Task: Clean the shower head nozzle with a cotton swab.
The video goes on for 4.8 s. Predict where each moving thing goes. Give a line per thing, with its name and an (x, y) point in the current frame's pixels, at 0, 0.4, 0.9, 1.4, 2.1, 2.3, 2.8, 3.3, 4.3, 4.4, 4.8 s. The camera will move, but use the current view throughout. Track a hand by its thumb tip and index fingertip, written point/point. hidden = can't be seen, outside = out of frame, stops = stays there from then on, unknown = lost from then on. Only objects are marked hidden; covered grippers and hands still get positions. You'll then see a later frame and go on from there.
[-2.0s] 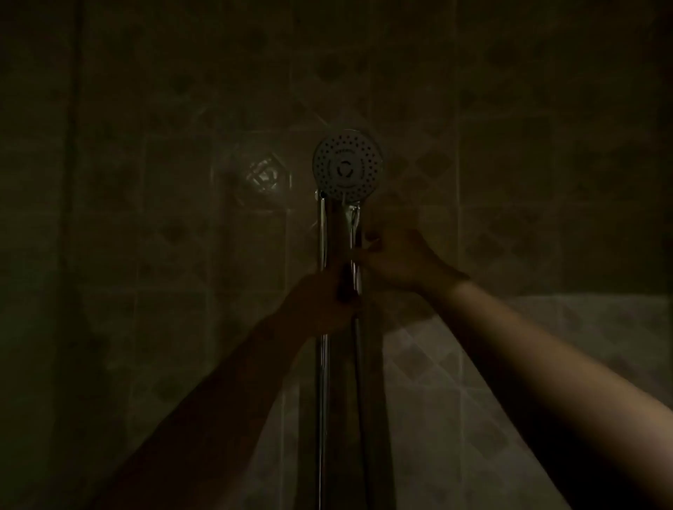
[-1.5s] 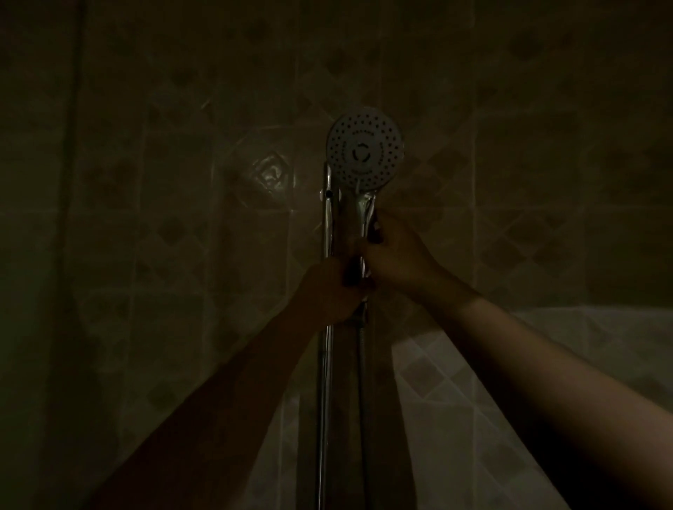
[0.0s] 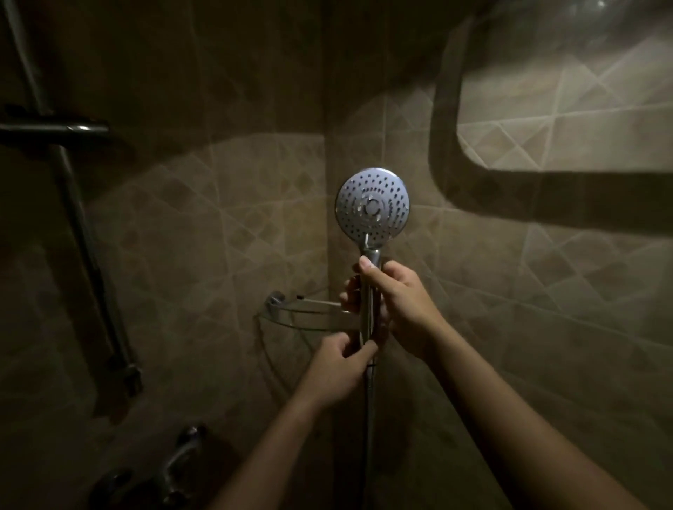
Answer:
chrome handheld shower head: (372, 222) (441, 333) (508, 372) (541, 355) (472, 356) (473, 358) (454, 348) (457, 332) (484, 320) (484, 318) (472, 318)
metal shower hose: (369, 436) outside outside outside outside outside outside outside outside outside outside
left hand: (378, 344)/(377, 359) (447, 435)/(463, 473) (538, 483)/outside outside (486, 466)/(492, 480) (485, 468)/(493, 484) (485, 461)/(487, 473) (484, 446)/(481, 449) (484, 419)/(484, 425) (483, 417)/(480, 424) (481, 417)/(473, 420)
right hand: (361, 261)/(354, 269) (433, 366)/(421, 376) (490, 396)/(489, 417) (524, 381)/(524, 413) (463, 405)/(459, 393) (454, 404)/(462, 392) (450, 404)/(458, 385) (460, 395)/(461, 368) (468, 375)/(466, 360) (461, 372)/(466, 362) (459, 373)/(460, 353)

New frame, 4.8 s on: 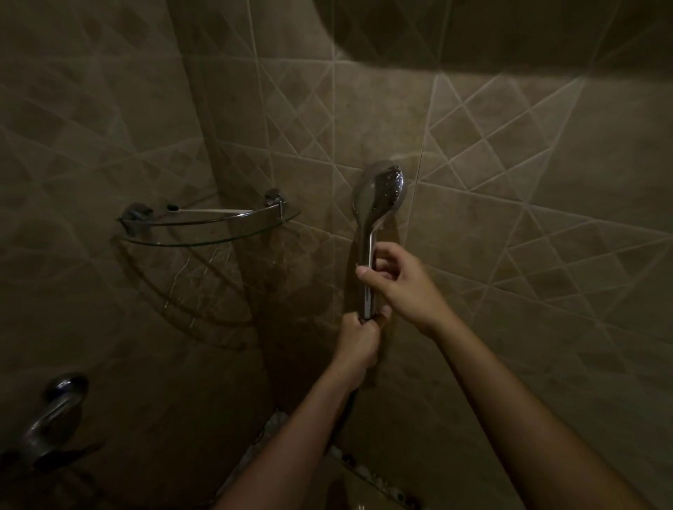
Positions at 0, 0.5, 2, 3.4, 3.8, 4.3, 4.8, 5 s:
chrome handheld shower head: (375, 208) (353, 212) (374, 205) (352, 219) (361, 220) (370, 215) (389, 217) (384, 215)
metal shower hose: (343, 415) (342, 418) (337, 418) (340, 426) (338, 428) (337, 430) (342, 431) (343, 430)
left hand: (384, 309)/(378, 313) (383, 310)/(377, 314) (382, 308)/(377, 313) (384, 321)/(376, 322) (382, 327)/(375, 334) (385, 322)/(375, 331) (391, 322)/(381, 326) (390, 323)/(386, 327)
right hand: (359, 271)/(362, 249) (358, 276)/(358, 249) (359, 268)/(360, 243) (353, 295)/(359, 258) (361, 299)/(356, 263) (358, 294)/(359, 267) (362, 287)/(367, 274) (369, 287)/(368, 265)

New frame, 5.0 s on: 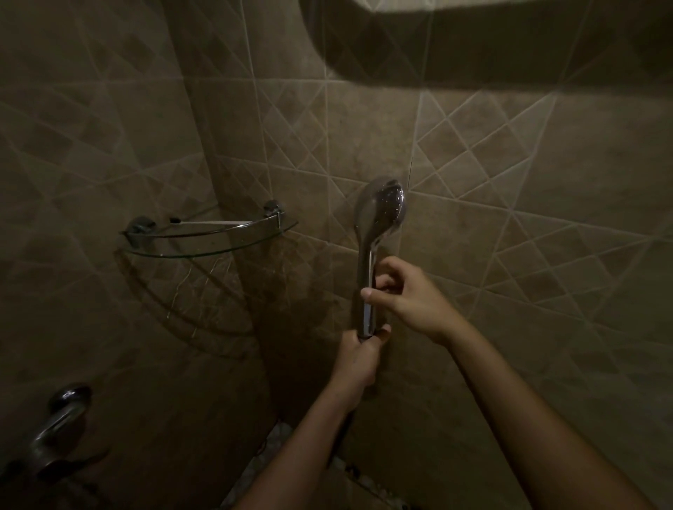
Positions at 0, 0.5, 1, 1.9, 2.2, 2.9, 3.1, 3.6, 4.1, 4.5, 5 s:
chrome handheld shower head: (376, 223) (360, 227) (356, 230) (376, 222) (370, 222) (361, 224) (360, 225) (378, 226) (381, 226) (374, 250) (334, 345)
metal shower hose: (342, 433) (342, 434) (345, 439) (340, 432) (340, 430) (343, 431) (343, 432) (344, 434) (272, 462) (202, 488) (229, 464)
left hand: (386, 327)/(382, 331) (386, 331)/(379, 337) (386, 334)/(382, 340) (383, 328)/(377, 332) (381, 329)/(374, 335) (385, 331)/(378, 334) (388, 332)/(382, 335) (392, 333)/(388, 339) (399, 335)/(396, 340) (383, 359)/(381, 373) (344, 428)/(341, 453)
right hand: (363, 292)/(362, 271) (361, 294)/(357, 276) (363, 293)/(362, 266) (358, 285)/(355, 261) (357, 287)/(355, 264) (351, 284)/(358, 277) (364, 285)/(360, 266) (365, 284)/(365, 274) (370, 287)/(367, 267) (359, 301)/(357, 289) (337, 385)/(331, 369)

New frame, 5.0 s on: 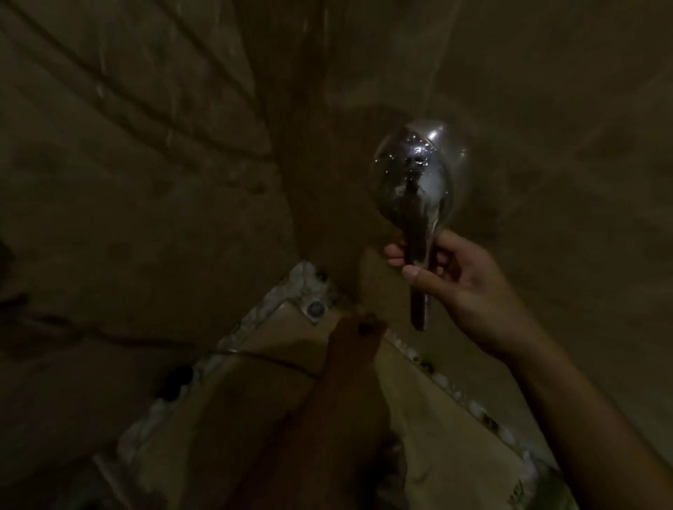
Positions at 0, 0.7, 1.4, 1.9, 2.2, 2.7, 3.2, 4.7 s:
chrome handheld shower head: (415, 198) (357, 338) (351, 290) (337, 193) outside hidden hidden hidden
metal shower hose: (205, 350) (268, 377) (95, 351) stops
left hand: (390, 319)/(379, 347) (350, 365)/(342, 368) unknown
right hand: (406, 275)/(398, 242) (359, 363)/(352, 357) unknown

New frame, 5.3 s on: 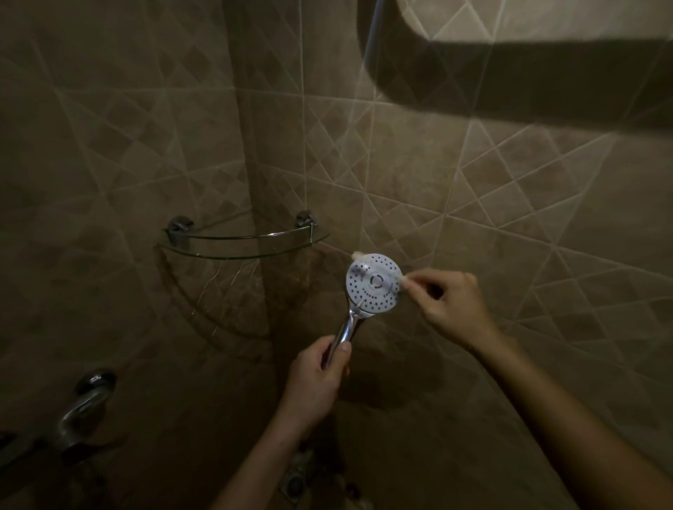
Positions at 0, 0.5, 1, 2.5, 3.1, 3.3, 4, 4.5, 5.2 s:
chrome handheld shower head: (370, 292) (359, 300) (358, 302) (355, 298) (349, 294) (353, 294) (349, 291) (348, 296) (338, 300)
white toothbrush: (387, 270) (374, 290) (379, 293) (398, 275) (397, 280) (377, 315) (406, 269) (379, 318) (396, 300)
left hand: (348, 342)/(353, 361) (334, 351)/(338, 369) (334, 353)/(336, 375) (330, 350)/(331, 373) (326, 345)/(328, 373) (327, 348)/(330, 374) (324, 348)/(326, 373) (323, 351)/(325, 380) (314, 359)/(326, 379)
right hand: (402, 283)/(396, 280) (391, 297)/(386, 295) (396, 300)/(391, 299) (410, 290)/(406, 288) (410, 298)/(405, 293) (395, 325)/(387, 319) (418, 288)/(412, 282) (398, 328)/(391, 323) (412, 315)/(408, 309)

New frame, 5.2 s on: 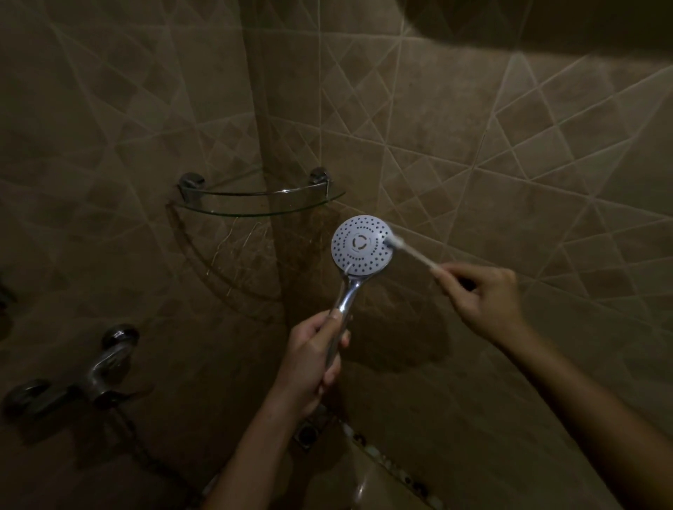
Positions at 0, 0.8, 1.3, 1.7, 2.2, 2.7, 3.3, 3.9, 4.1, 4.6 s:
chrome handheld shower head: (360, 256) (358, 255) (361, 253) (364, 256) (366, 259) (367, 264) (368, 269) (366, 266) (365, 268) (359, 267)
white toothbrush: (419, 257) (400, 278) (422, 237) (400, 272) (422, 236) (395, 269) (391, 258) (380, 265) (372, 261) (387, 227)
left hand: (337, 313)/(347, 333) (334, 313)/(344, 333) (336, 311)/(344, 334) (340, 312)/(344, 337) (340, 313)/(344, 339) (339, 317)/(340, 345) (343, 320)/(342, 348) (340, 318)/(340, 346) (340, 321)/(341, 346) (332, 318)/(334, 340)
right hand: (436, 271)/(431, 266) (421, 287)/(414, 281) (438, 258)/(433, 252) (420, 282)/(414, 277) (437, 253)/(433, 248) (413, 280)/(408, 276) (410, 271)/(406, 267) (397, 273)/(391, 270) (392, 267)/(387, 265) (399, 240)/(397, 240)

